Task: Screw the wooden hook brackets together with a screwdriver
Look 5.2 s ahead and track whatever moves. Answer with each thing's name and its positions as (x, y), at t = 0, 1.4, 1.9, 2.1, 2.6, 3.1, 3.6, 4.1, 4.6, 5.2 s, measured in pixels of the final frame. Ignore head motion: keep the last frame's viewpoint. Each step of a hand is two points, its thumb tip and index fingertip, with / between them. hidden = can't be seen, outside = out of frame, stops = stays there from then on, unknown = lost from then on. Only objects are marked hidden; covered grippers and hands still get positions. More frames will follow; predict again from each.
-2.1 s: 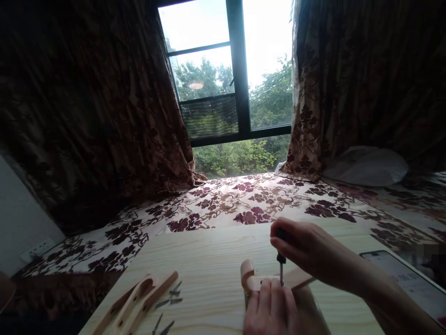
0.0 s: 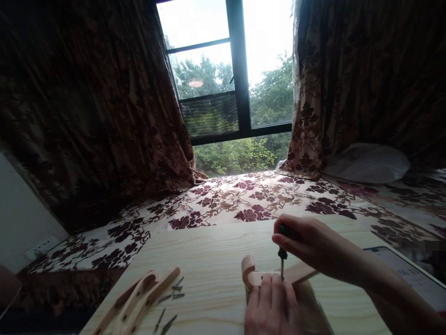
left hand: (313, 327)/(292, 284) outside/(292, 284) (316, 332)/(292, 285) (318, 333)/(292, 284) (319, 333)/(294, 284) (314, 331)/(294, 283) (315, 329)/(293, 284) (318, 330)/(293, 283) (314, 329)/(294, 283) (317, 333)/(293, 284)
right hand: (274, 236)/(282, 244) (273, 232)/(280, 237) (273, 232)/(281, 237) (271, 235)/(279, 240) (273, 234)/(278, 237) (273, 234)/(278, 240) (274, 231)/(277, 232) (274, 234)/(279, 239) (273, 231)/(280, 235) (279, 233)/(283, 240)

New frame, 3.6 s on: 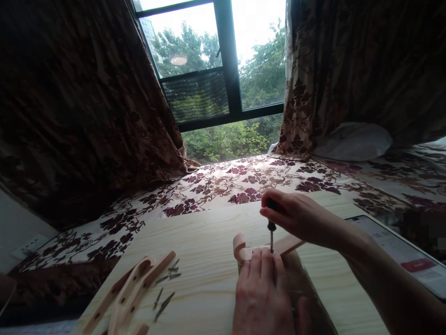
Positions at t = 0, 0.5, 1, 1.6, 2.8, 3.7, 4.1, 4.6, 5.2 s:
black-handled screwdriver: (271, 225) (271, 229) (273, 225) (274, 227) (275, 226) (274, 229) (278, 230) (272, 241) (277, 247)
wooden hook bracket: (266, 250) (266, 252) (265, 250) (265, 252) (266, 251) (266, 251) (271, 254) (266, 267) (267, 272)
left hand: (299, 293)/(281, 257) (301, 294)/(281, 256) (298, 293)/(282, 256) (301, 296)/(281, 257) (298, 298)/(282, 256) (297, 299)/(282, 255) (278, 287)/(266, 248) (264, 284)/(257, 261) (265, 290)/(259, 269)
right hand: (263, 211)/(266, 212) (262, 214)/(268, 218) (262, 211)/(268, 214) (267, 213)/(272, 219) (265, 212)/(271, 216) (268, 217)/(270, 219) (274, 223)/(277, 224) (282, 236)/(270, 241) (288, 242)/(284, 245)

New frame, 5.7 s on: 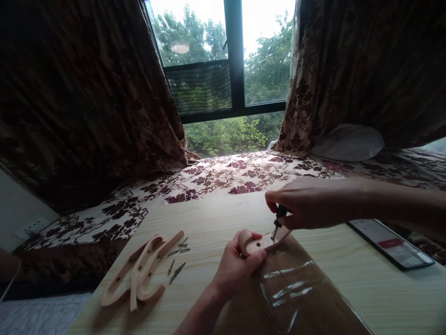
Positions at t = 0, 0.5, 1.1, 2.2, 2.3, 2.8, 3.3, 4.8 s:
black-handled screwdriver: (278, 221) (279, 220) (278, 219) (277, 220) (278, 221) (278, 222) (285, 212) (274, 219)
right hand: (285, 217)/(279, 215) (280, 216)/(283, 214) (283, 218)/(280, 213) (284, 214)/(281, 213) (287, 214)/(283, 217) (286, 218)/(281, 220) (282, 207)/(288, 209) (279, 212)/(286, 216)

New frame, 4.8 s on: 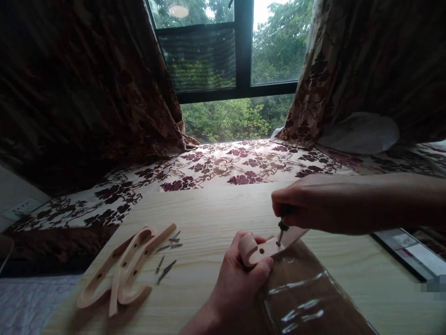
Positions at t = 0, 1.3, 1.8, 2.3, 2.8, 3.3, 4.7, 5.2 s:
right hand: (290, 216)/(299, 222) (283, 221)/(300, 221) (282, 216)/(298, 220) (290, 221)/(294, 224) (289, 220)/(289, 216) (280, 213)/(296, 215) (285, 216)/(292, 214) (280, 211)/(296, 214)

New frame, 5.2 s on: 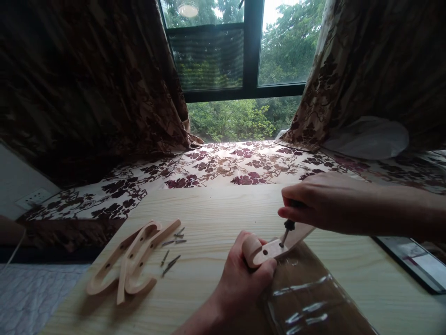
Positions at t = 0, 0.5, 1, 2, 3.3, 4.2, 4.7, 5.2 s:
black-handled screwdriver: (290, 223) (291, 225) (299, 229) (314, 236) hidden hidden hidden (341, 226)
wooden hook bracket: (275, 248) (273, 246) (274, 247) (274, 248) (284, 256) stops
left hand: (270, 261)/(264, 253) (269, 259)/(264, 251) (269, 260)/(264, 252) (268, 262)/(265, 252) (212, 283)/(211, 264) (187, 255)/(181, 246) (211, 244)/(210, 247) (278, 243)/(286, 243)
right hand: (285, 211)/(301, 215) (291, 219)/(301, 224) unknown

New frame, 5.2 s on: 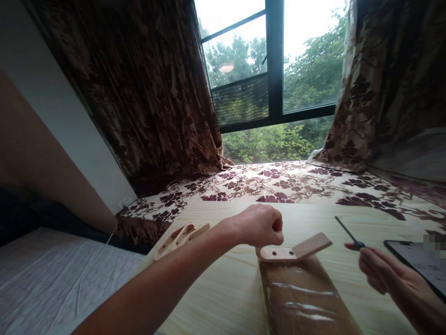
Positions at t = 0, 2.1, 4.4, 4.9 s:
left hand: (276, 239)/(280, 238) (273, 253)/(280, 258) (264, 267)/(266, 237) (268, 264)/(265, 258)

